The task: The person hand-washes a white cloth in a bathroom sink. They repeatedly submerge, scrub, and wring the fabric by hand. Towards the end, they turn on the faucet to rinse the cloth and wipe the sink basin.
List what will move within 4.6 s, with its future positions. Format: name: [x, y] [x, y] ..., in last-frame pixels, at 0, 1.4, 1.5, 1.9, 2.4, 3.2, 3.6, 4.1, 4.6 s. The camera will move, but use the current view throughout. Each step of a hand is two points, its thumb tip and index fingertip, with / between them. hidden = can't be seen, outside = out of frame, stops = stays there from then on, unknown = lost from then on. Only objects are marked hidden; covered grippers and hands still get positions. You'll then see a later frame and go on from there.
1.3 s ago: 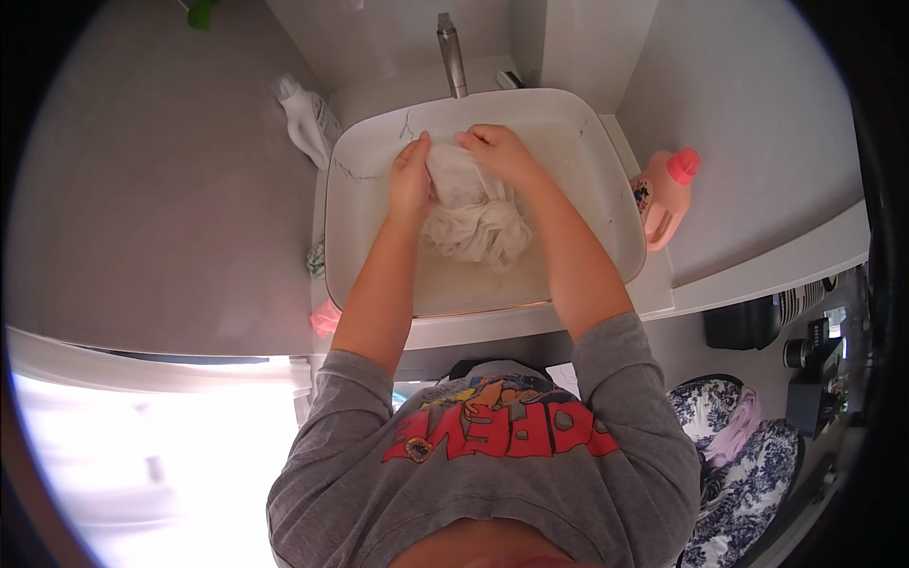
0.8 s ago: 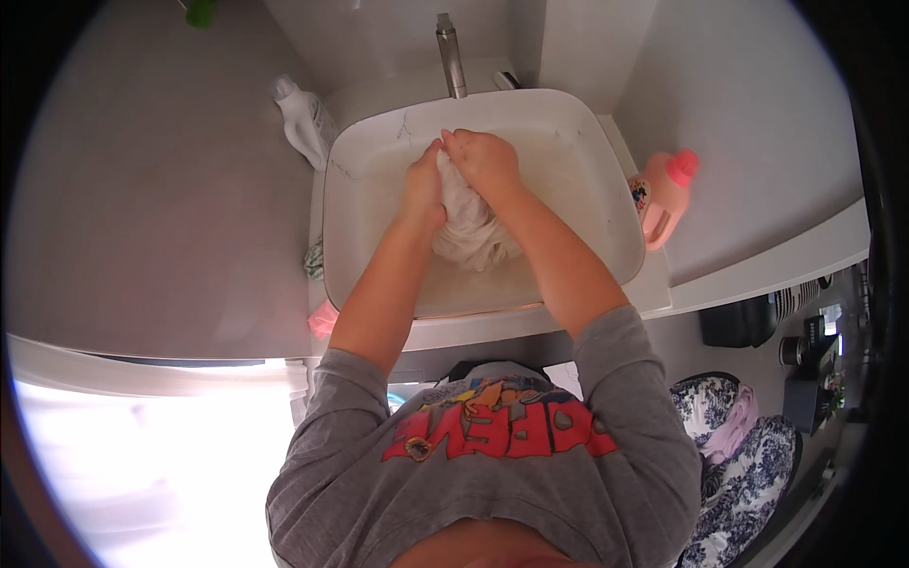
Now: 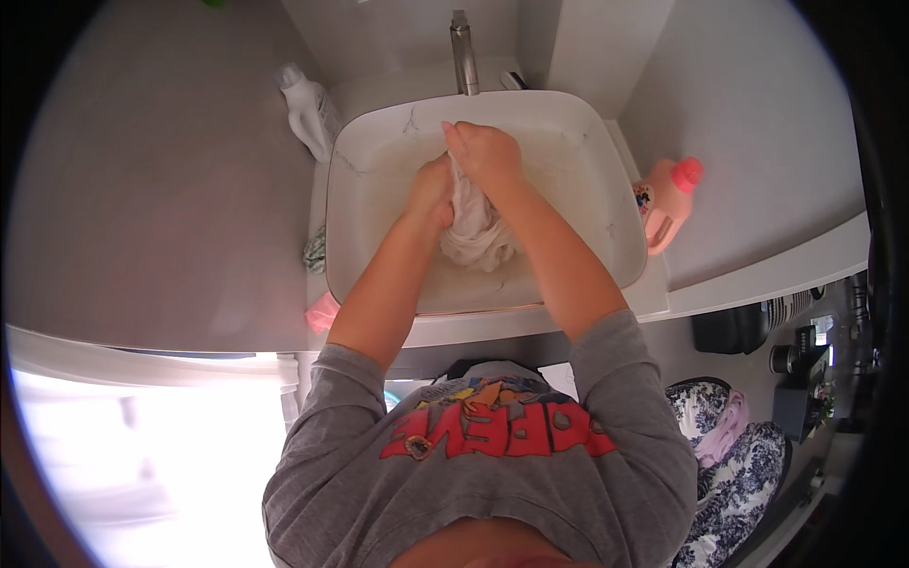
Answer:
white cloth: [474, 220] [450, 185] [446, 189] [459, 221] [461, 233] [469, 220] [407, 185] [393, 183] [398, 182]
left hand: [458, 143]/[475, 151] [393, 117]/[413, 112] [388, 120]/[407, 118] [426, 136]/[440, 134] [416, 137]/[434, 140] [473, 211]/[465, 178] [380, 153]/[380, 147] [357, 155]/[360, 152] [366, 154]/[368, 148]
right hand: [443, 137]/[461, 151] [442, 135]/[451, 136] [450, 150]/[456, 154] [434, 155]/[451, 169] [425, 155]/[447, 164] [527, 173]/[525, 168] [500, 213]/[492, 210] [489, 214]/[492, 213] [484, 204]/[486, 192]

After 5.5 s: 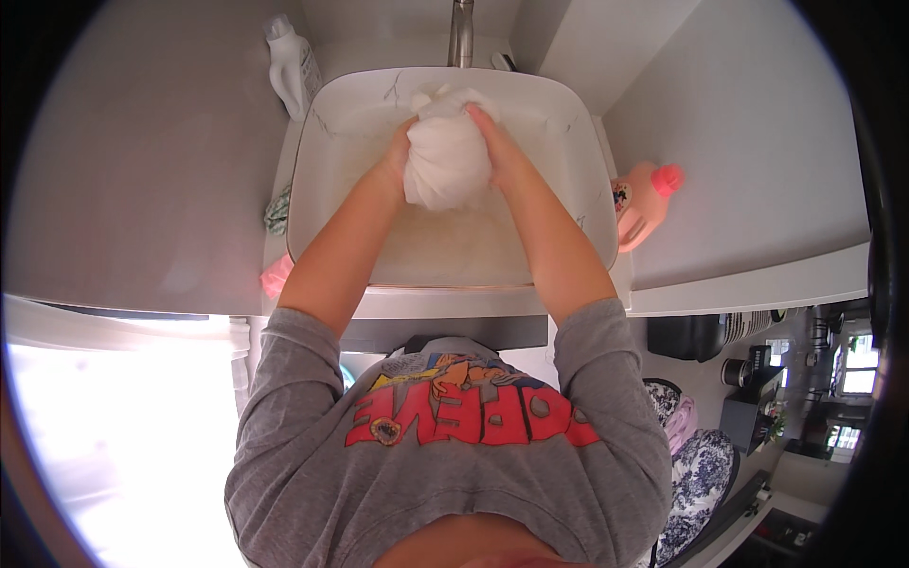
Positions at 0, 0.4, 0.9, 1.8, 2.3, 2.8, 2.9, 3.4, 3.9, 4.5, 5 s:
white cloth: [447, 152] [469, 114] [427, 133] [442, 133] [441, 120] [420, 149] [423, 143] [429, 139] [432, 129] [422, 115] [379, 106]
left hand: [426, 115]/[457, 123] [405, 98]/[436, 128] [399, 108]/[416, 103] [411, 118]/[415, 101] [403, 96]/[414, 97] [408, 111]/[424, 111] [404, 108]/[414, 103] [408, 109]/[407, 102] [395, 97]/[414, 97] [411, 109]/[415, 105] [346, 98]/[360, 88]
right hand: [468, 106]/[451, 111] [478, 91]/[501, 81] [426, 117]/[438, 113] [468, 99]/[441, 104] [463, 110]/[454, 99] [418, 155]/[412, 137] [425, 141]/[420, 126] [440, 119]/[436, 110] [438, 129]/[441, 111] [427, 131]/[440, 120] [458, 125]/[470, 121]

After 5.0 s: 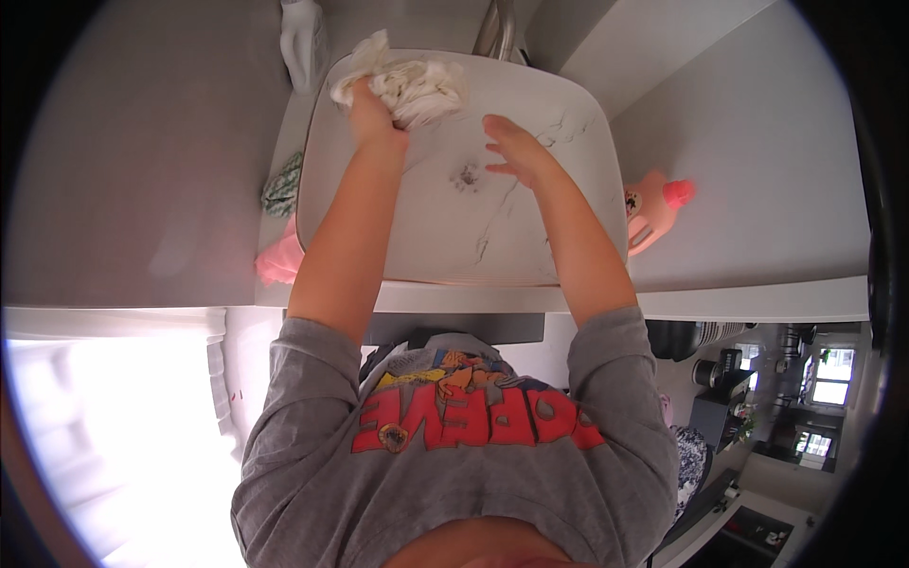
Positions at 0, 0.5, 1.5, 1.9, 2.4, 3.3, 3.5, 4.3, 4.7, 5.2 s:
white cloth: [405, 87] [408, 86] [412, 90] [410, 90] [398, 87] [469, 122] [530, 147] [586, 115] [577, 114] [572, 114]
left hand: [371, 74]/[385, 65] [364, 81]/[385, 66] [367, 80]/[384, 68] [365, 81]/[385, 67] [358, 80]/[381, 64] [452, 85]/[472, 89] [502, 89]/[522, 110] [476, 156]/[473, 128] [372, 215]/[367, 143] [498, 233]/[490, 190]
right hand: [485, 117]/[491, 114] outside/[535, 3] [493, 92]/[477, 104] [460, 66]/[450, 73] [531, 153]/[552, 129] [497, 142]/[509, 91] [528, 155]/[523, 121] [604, 108]/[584, 100] [592, 107]/[573, 99] [586, 107]/[565, 102]

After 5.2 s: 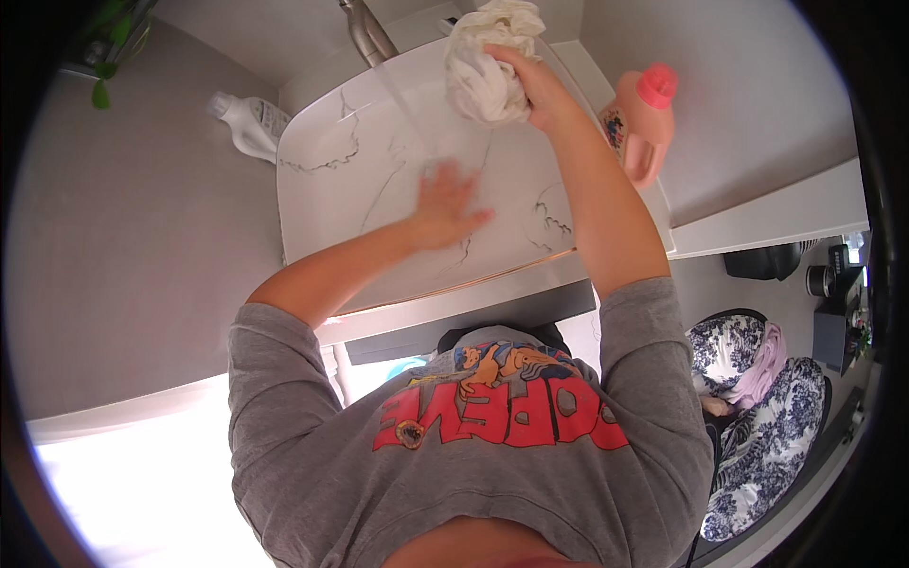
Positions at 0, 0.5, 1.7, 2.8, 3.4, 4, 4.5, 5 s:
white cloth: [490, 62] [492, 62] [492, 63] [495, 58] [509, 56] [509, 55] [525, 49] [520, 50]
left hand: [490, 217]/[474, 174] [455, 188]/[464, 151] [524, 178]/[523, 145] [482, 178]/[439, 144] [543, 131]/[519, 88] [388, 150]/[357, 127] [429, 126]/[390, 109] [562, 186]/[546, 148]
right hand: [491, 49]/[481, 53] [489, 52]/[481, 54] [487, 55]/[480, 58] [497, 45]/[488, 47] [514, 40]/[502, 42] [510, 40]/[500, 41] [534, 30]/[516, 30] [524, 35]/[508, 37]

